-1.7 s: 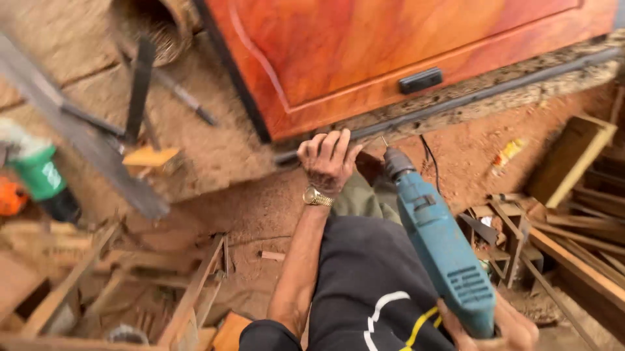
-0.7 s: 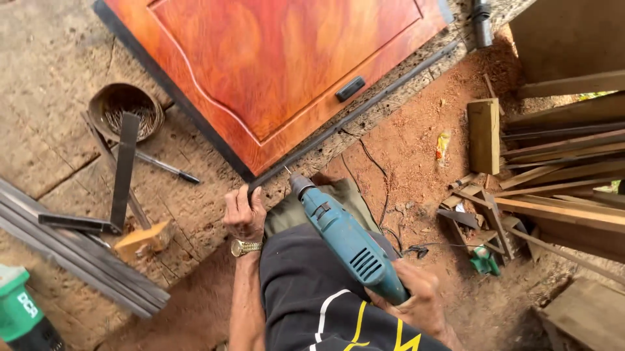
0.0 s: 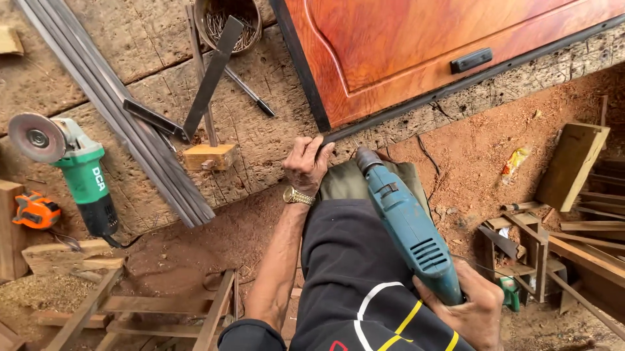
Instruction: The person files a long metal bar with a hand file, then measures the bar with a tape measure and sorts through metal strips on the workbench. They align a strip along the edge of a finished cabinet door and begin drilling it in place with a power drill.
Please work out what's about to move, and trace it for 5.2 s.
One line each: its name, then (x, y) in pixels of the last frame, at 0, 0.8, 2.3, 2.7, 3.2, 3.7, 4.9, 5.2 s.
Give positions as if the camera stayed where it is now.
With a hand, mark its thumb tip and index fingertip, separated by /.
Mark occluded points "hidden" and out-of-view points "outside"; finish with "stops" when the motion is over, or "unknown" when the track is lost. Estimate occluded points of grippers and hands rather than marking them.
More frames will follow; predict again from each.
teal power drill: (407, 224) (393, 213) (400, 213) (401, 212) (404, 213) (399, 211) (398, 216) (396, 219)
long dark metal strip: (474, 79) (458, 81) (455, 82) (452, 83) (454, 83) (454, 78) stops
right hand: (418, 277)/(434, 257) (405, 265)/(421, 246) (414, 268)/(427, 255) (415, 267)/(430, 253) (419, 266)/(434, 254) (413, 262)/(431, 252) (417, 272)/(423, 243) (414, 271)/(422, 243)

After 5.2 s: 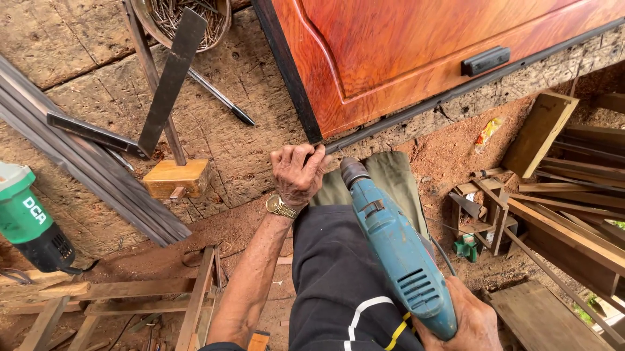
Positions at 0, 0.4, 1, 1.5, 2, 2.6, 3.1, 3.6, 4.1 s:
teal power drill: (395, 246) (391, 246) (389, 243) (389, 242) (386, 241) (382, 240) (378, 236) (457, 272) outside
long dark metal strip: (469, 86) (473, 83) (472, 78) (471, 81) (477, 82) (479, 81) (479, 84) (496, 97) (345, 244)
left hand: (330, 156)/(323, 146) (331, 153)/(324, 147) (329, 153)/(324, 147) (329, 154)/(324, 148) (327, 154)/(324, 149) (327, 153)/(322, 148) (326, 154)/(322, 148) (332, 156)/(324, 148) (130, 337)/(113, 229)
right hand: (414, 308)/(423, 276) (413, 313)/(421, 273) (407, 308)/(417, 276) (405, 306)/(415, 273) (404, 307)/(414, 280) (400, 306)/(414, 278) (398, 306)/(413, 276) (456, 323)/(477, 317) (255, 258)/(245, 229)

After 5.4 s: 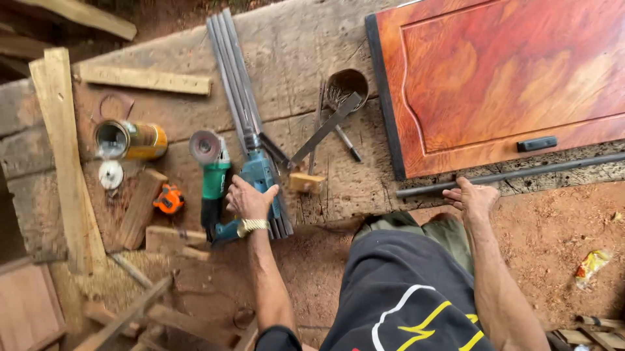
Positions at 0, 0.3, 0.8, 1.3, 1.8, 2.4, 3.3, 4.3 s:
long dark metal strip: (527, 173) (529, 152) (483, 155) (511, 192) (523, 184) (527, 174) (610, 233) outside
red-orange wooden cabinet door: (508, 78) (508, 78) (484, 70) (494, 90) (499, 98) (477, 86) (582, 93) outside
left hand: (276, 183)/(237, 170) (365, 150)/(360, 127) (386, 115)/(368, 83) (394, 76)/(372, 8) (385, 75)/(352, 43) (361, 128)/(327, 110) (465, 194)/(474, 189) outside
right hand: (460, 179)/(459, 185) (452, 176)/(454, 177) (473, 153)/(490, 159) (491, 185)/(499, 187) (500, 167)/(499, 174) (498, 171)/(489, 186) (541, 235)/(561, 222) outside

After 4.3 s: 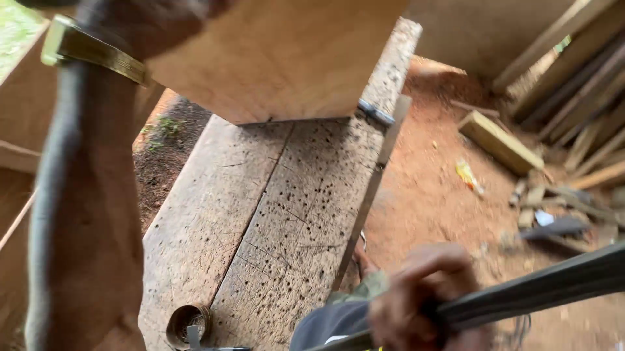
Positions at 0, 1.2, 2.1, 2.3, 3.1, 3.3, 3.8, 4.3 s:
long dark metal strip: (508, 297) (343, 190) (346, 180) (352, 176) (319, 190) (318, 194) (328, 189) (331, 195)
red-orange wooden cabinet door: (283, 54) (280, 201) (293, 187) (303, 189) (260, 218) (262, 221) (267, 207) (287, 203)
left hand: (287, 93)/(297, 96) (301, 295)/(304, 280) (299, 299)/(288, 278) (178, 309)/(176, 308) (160, 343)/(146, 350) (159, 347)/outside (156, 342)/(160, 344) outside
right hand: (451, 272)/(400, 260) (343, 198)/(347, 190) (345, 187)/(345, 179) (350, 190)/(352, 189) (322, 194)/(324, 182) (320, 193)/(322, 183) (330, 194)/(332, 190) (334, 200)/(333, 195)

